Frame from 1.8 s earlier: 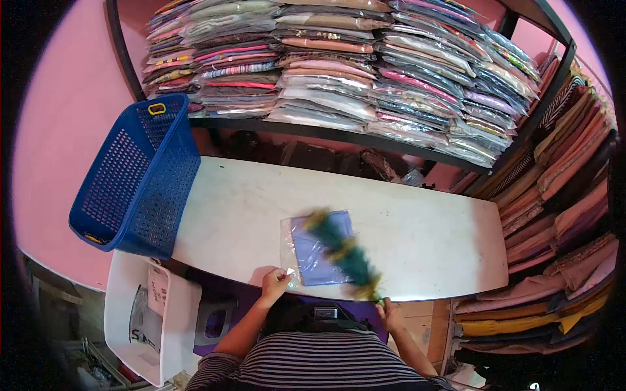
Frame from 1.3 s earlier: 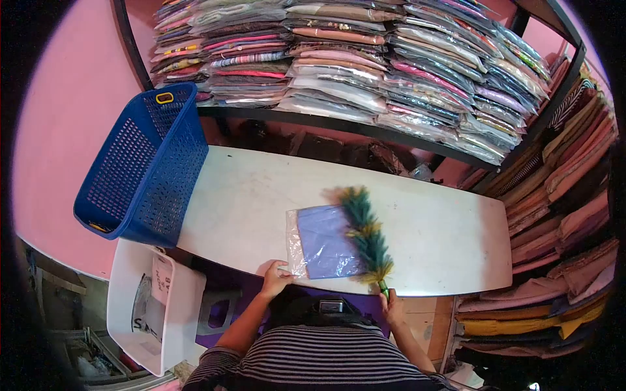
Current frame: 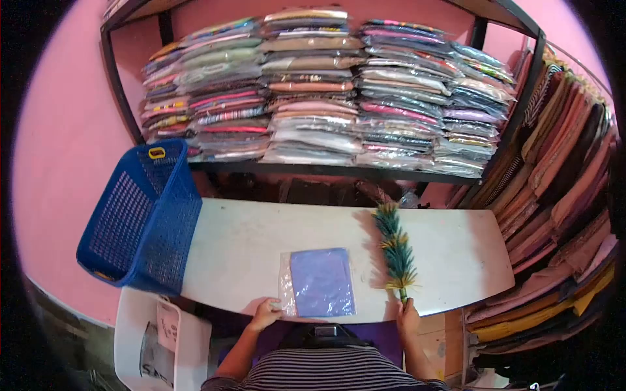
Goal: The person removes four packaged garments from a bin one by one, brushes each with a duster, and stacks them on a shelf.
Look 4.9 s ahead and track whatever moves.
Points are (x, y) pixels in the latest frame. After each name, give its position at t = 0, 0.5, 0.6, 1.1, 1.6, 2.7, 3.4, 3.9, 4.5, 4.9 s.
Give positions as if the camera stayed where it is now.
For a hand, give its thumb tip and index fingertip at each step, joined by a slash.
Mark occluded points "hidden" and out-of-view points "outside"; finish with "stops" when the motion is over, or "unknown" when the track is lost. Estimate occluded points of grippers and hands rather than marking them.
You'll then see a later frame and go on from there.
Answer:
blue garment in clear bag: (318, 282) (316, 280) (315, 280) (319, 265) (362, 107) (406, 26) stops
left hand: (284, 313)/(279, 302) (302, 304)/(297, 295) (299, 302)/(296, 293) (298, 278)/(298, 251) (327, 145)/(315, 96) (370, 14)/(346, 2) (274, 281)/(264, 263) (272, 304)/(258, 286) (271, 308)/(257, 292) (270, 327)/(260, 307)
right hand: (399, 304)/(406, 305) (344, 303)/(358, 292) (340, 301)/(353, 292) (346, 289)/(349, 263) (426, 142)/(425, 94) (440, 25)/(447, 16) (372, 288)/(373, 275) (364, 295)/(366, 281) stops

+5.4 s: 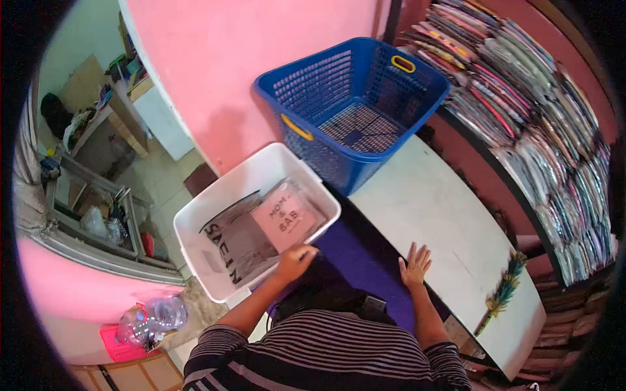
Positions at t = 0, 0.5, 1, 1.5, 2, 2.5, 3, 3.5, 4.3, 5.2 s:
green and yellow feather duster: (505, 289) (505, 289) (505, 289) (505, 289) (505, 289) (505, 289) (497, 267) (470, 268) (515, 294) (484, 278)
pink garment in MOM & BAB bag: (288, 217) (287, 217) (287, 216) (280, 205) (400, 249) (467, 256) (467, 256) (467, 256) (502, 234) (472, 249)
left hand: (313, 254)/(315, 250) (281, 255)/(280, 253) (277, 232)/(280, 235) (261, 205)/(267, 205) (390, 255)/(388, 245) (435, 270)/(433, 257) (430, 267)/(425, 268) (428, 268)/(424, 271) (506, 257)/(508, 237) (439, 246)/(435, 243)

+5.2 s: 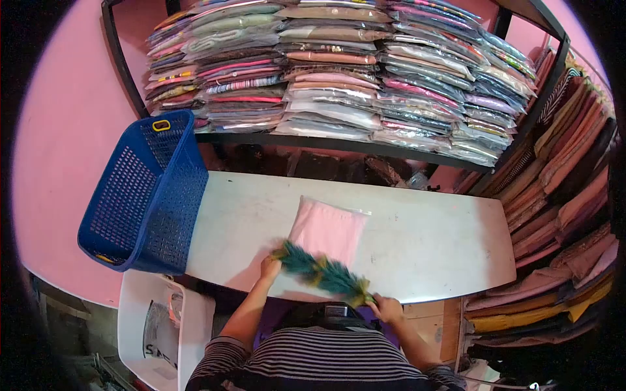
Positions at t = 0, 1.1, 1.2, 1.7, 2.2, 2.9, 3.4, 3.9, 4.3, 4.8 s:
green and yellow feather duster: (327, 275) (325, 253) (297, 270) (337, 247) (350, 251) (350, 251) (370, 239) (386, 247) (394, 247) (394, 247)
pink garment in MOM & BAB bag: (327, 235) (310, 246) (310, 244) (300, 260) (300, 264) (306, 240) (311, 230) (311, 230) (310, 230) (297, 259)
left hand: (284, 260)/(282, 258) (271, 250)/(261, 239) (268, 257)/(261, 249) (269, 289)/(267, 283) (280, 252)/(281, 248) (266, 198)/(267, 192) (273, 263)/(275, 251) (273, 259)/(275, 255) (283, 253)/(280, 248) (275, 284)/(277, 274)
right hand: (369, 302)/(377, 300) (365, 298)/(370, 301) (347, 301)/(357, 302) (371, 290)/(380, 291) (323, 260)/(330, 253) (354, 209)/(357, 203) (367, 286)/(377, 281) (375, 287)/(386, 286) (326, 271)/(349, 263) (321, 288)/(327, 276)

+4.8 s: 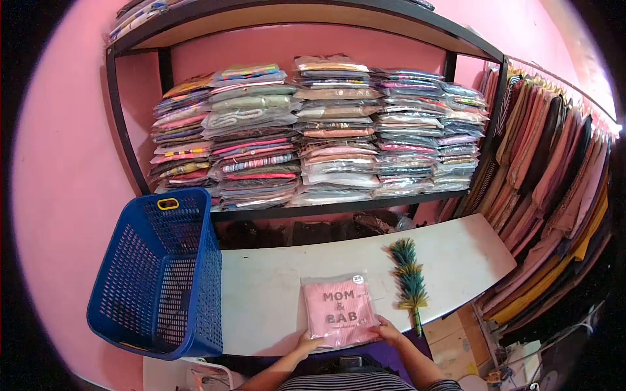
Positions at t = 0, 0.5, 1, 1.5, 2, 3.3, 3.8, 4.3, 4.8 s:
pink garment in MOM & BAB bag: (339, 311) (319, 207) (254, 53) (243, 67) stops
left hand: (325, 339)/(321, 330) (287, 254)/(273, 231) (227, 68)/(218, 55) (219, 64)/(200, 69) (202, 117)/(192, 99) outside outside outside outside
right hand: (369, 328)/(368, 318) (364, 241)/(367, 212) (290, 56)/(290, 40) (275, 58)/(286, 51) (308, 146)/(305, 132) (372, 319)/(373, 305) (329, 343)/(332, 323) (311, 350)/(312, 327) unknown

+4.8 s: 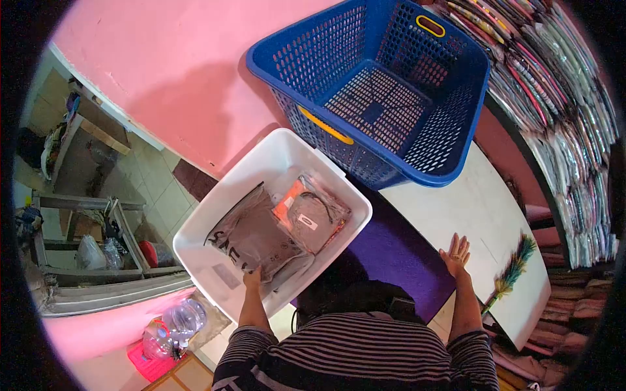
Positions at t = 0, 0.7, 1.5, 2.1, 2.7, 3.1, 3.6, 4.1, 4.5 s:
green and yellow feather duster: (511, 272) (511, 272) (511, 272) (511, 272) (457, 245) (465, 230) (477, 241) (510, 274) (511, 275)
gray garment in SHEIN bag: (256, 239) (298, 258) (495, 266) (485, 224) (492, 226) (492, 226) (486, 227) (518, 227) (502, 246)
left hand: (259, 267)/(252, 272) (253, 265)/(260, 253) (482, 281)/(483, 264) (438, 231)/(433, 228) (425, 234)/(420, 225) (423, 235)/(417, 224) (454, 214)/(448, 200) (530, 213)/(525, 205) (522, 280)/(521, 264)

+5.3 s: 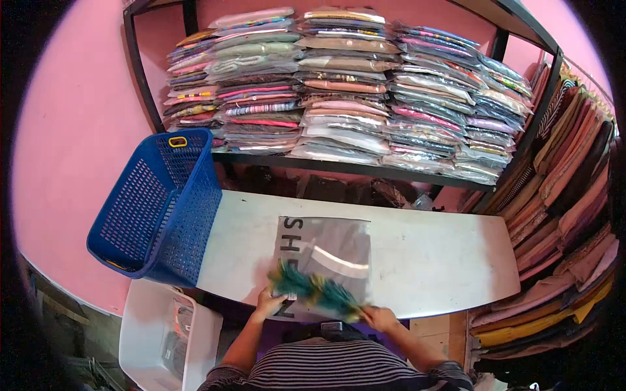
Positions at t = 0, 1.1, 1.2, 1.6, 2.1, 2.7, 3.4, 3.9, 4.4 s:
green and yellow feather duster: (321, 292) (404, 263) (382, 262) (357, 241) (355, 306) (410, 257) (424, 263) stops
gray garment in SHEIN bag: (324, 266) (324, 266) (324, 266) (324, 266) (324, 266) (324, 266) (320, 267) (410, 247) (536, 123)
left hand: (286, 295)/(279, 288) (317, 289)/(305, 273) (276, 288)/(262, 282) (270, 303)/(265, 300) (269, 306)/(266, 300) (274, 300)/(273, 297) (295, 283)/(294, 278) (397, 265)/(395, 243) (536, 134)/(533, 108)
right hand: (363, 314)/(364, 309) (407, 302)/(406, 302) (391, 305)/(392, 301) (365, 274)/(380, 266) (376, 344)/(391, 332) (409, 294)/(420, 287) (345, 290)/(348, 282) (455, 272)/(453, 253) (574, 151)/(574, 133)

